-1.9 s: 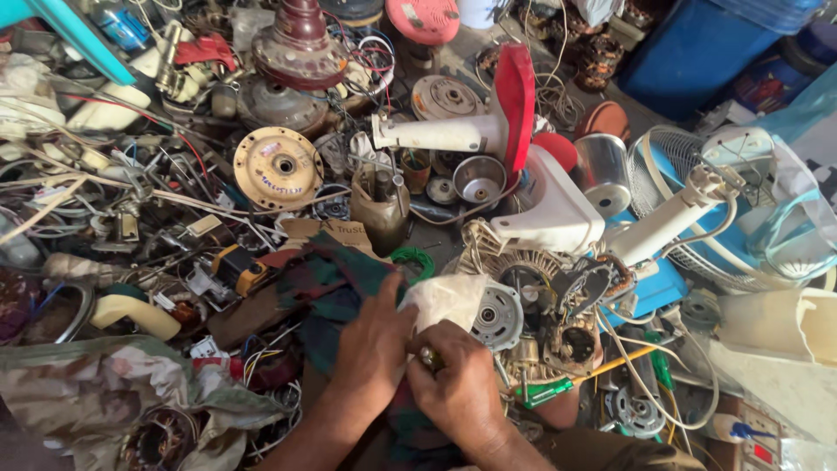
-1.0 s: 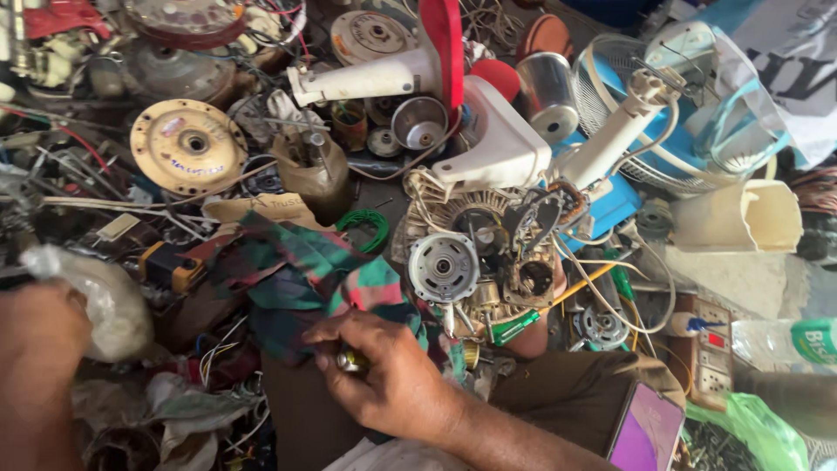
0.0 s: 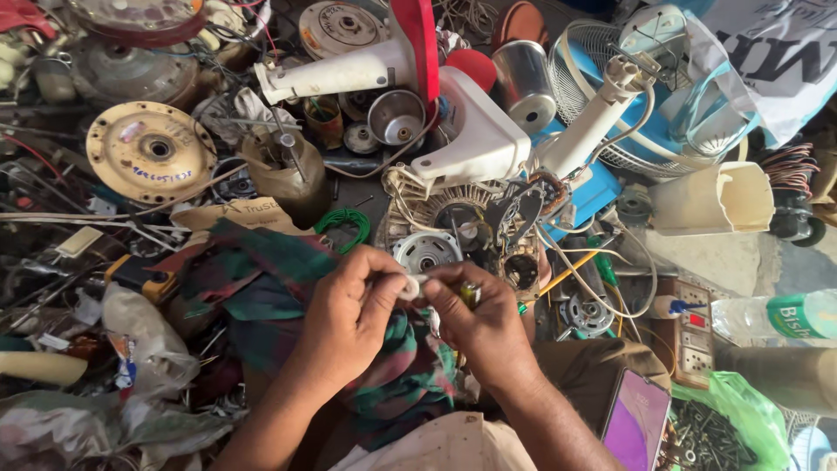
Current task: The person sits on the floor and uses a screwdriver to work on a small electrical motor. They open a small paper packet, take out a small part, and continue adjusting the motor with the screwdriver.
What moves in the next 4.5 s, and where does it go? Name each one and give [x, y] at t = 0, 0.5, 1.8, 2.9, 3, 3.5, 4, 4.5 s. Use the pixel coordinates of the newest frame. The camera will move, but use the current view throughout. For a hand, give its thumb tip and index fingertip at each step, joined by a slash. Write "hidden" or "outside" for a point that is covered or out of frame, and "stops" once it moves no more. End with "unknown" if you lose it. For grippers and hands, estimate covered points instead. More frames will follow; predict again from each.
small translucent packet with orange and blue label: [144, 343] [144, 343] [141, 324] [143, 339] stops
yellow-handled screwdriver: [467, 296] [452, 287] [539, 296] [491, 351] [496, 359] [482, 304] hidden hidden
small white ring washer: [409, 288] [417, 277] [492, 279] [455, 342] [460, 349] [445, 315] [431, 285] [420, 260]
left hand: [385, 284]/[383, 282] [399, 287]/[399, 282] [138, 340]/[99, 337] [452, 351]/[443, 359] [462, 369]/[454, 379] [389, 251]/[382, 244] [395, 256]/[386, 242] [409, 258]/[392, 236]
right hand: [430, 287]/[424, 285] [423, 291]/[421, 288] [502, 288]/[502, 279] [469, 347]/[471, 351] [497, 332]/[495, 337] [458, 292]/[462, 287] [428, 274]/[421, 259] [459, 264]/[455, 242]

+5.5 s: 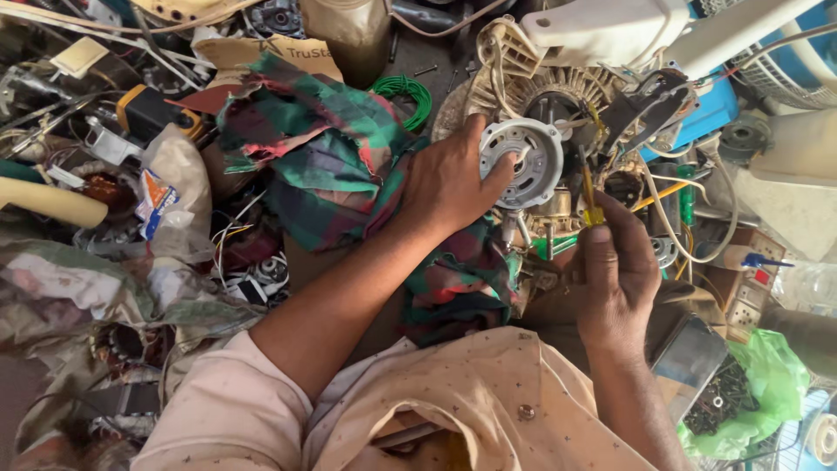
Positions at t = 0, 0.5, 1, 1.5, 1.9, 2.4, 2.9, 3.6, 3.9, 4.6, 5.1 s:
yellow-handled screwdriver: [591, 207] [545, 211] [548, 207] [543, 202] [544, 202] [550, 209] [544, 203] [548, 205] [543, 204] [551, 204] [535, 190]
left hand: [511, 158]/[482, 130] [509, 158]/[481, 129] [507, 158]/[480, 128] [504, 163]/[480, 130] [509, 162]/[482, 125] [508, 159]/[483, 129] [505, 162]/[482, 123] [499, 159]/[479, 137] [499, 158]/[479, 137] [499, 158]/[479, 135] [491, 154]/[484, 134]
right hand: [595, 230]/[596, 201] [547, 225]/[548, 192] [548, 218]/[547, 186] [542, 211]/[540, 178] [541, 208]/[539, 177] [549, 221]/[546, 188] [542, 210]/[542, 180] [549, 224]/[546, 186] [544, 220]/[542, 186] [551, 222]/[549, 185] [531, 221]/[530, 184]

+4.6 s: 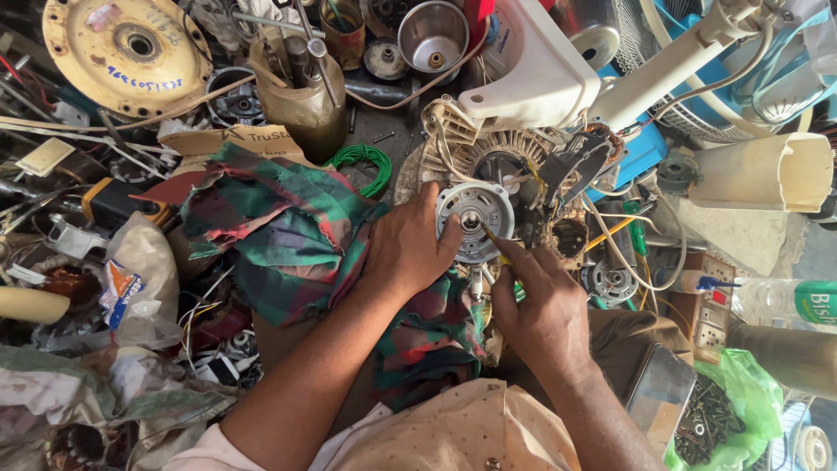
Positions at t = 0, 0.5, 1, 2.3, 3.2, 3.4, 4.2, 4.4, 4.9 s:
yellow-handled screwdriver: [505, 258] [489, 246] [503, 256] [499, 253] [500, 247] [499, 246] [496, 245] [486, 236] [491, 252]
right hand: [507, 274]/[500, 240] [490, 274]/[484, 240] [510, 273]/[501, 241] [502, 265]/[494, 236] [492, 255]/[486, 232] [497, 253]/[484, 233] [495, 256]/[494, 236] [488, 259]/[487, 238] [490, 269]/[489, 246]

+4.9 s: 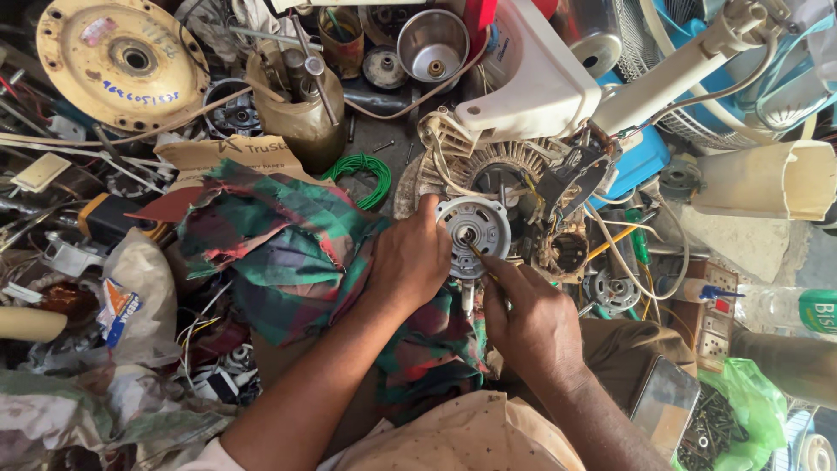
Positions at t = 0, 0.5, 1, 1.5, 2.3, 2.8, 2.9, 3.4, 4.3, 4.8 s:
yellow-handled screwdriver: [489, 267] [500, 276] [491, 265] [495, 267] [495, 274] [495, 273] [495, 272] [500, 281] [491, 258] [491, 261]

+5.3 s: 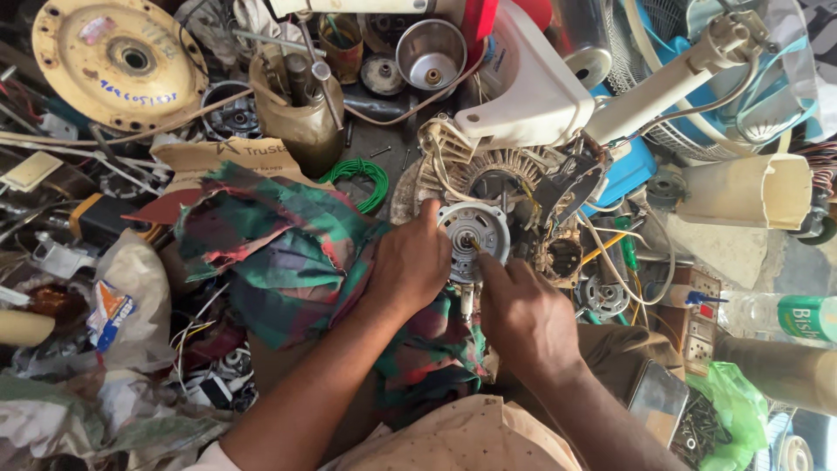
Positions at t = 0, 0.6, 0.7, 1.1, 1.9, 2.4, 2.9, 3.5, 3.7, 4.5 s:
yellow-handled screwdriver: [480, 255] [493, 270] [495, 272] [487, 258] [497, 267] [489, 261] [493, 268] [510, 278] [505, 276] [511, 272]
right hand: [488, 286]/[482, 258] [492, 282]/[492, 256] [490, 278]/[489, 255] [494, 283]/[490, 259] [492, 277]/[491, 259] [496, 281]/[494, 261] [490, 280]/[488, 256] [504, 288]/[498, 263] [496, 285]/[493, 261] [499, 281]/[497, 256]

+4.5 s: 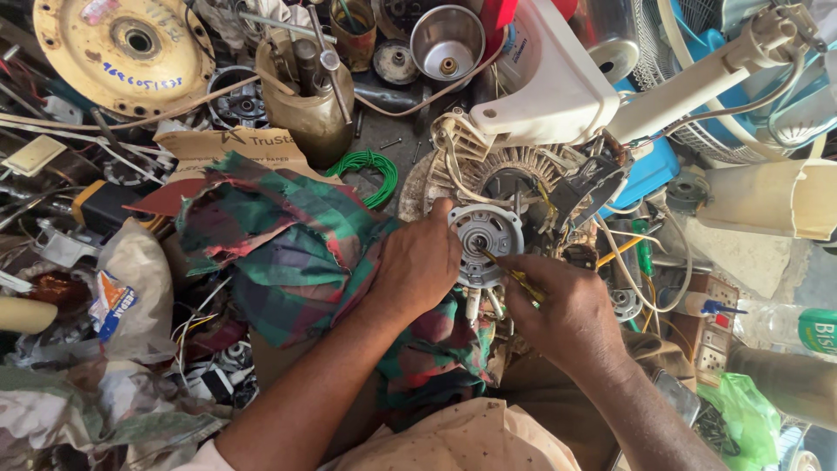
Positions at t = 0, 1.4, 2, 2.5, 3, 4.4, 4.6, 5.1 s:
yellow-handled screwdriver: [518, 276] [514, 273] [503, 268] [512, 283] [514, 287] [516, 276] stops
right hand: [505, 284]/[505, 259] [515, 279]/[514, 264] [495, 268]/[493, 258] [505, 284]/[508, 267] [499, 287]/[503, 268] [510, 287]/[504, 269] [507, 276]/[499, 261] [511, 290]/[506, 266]

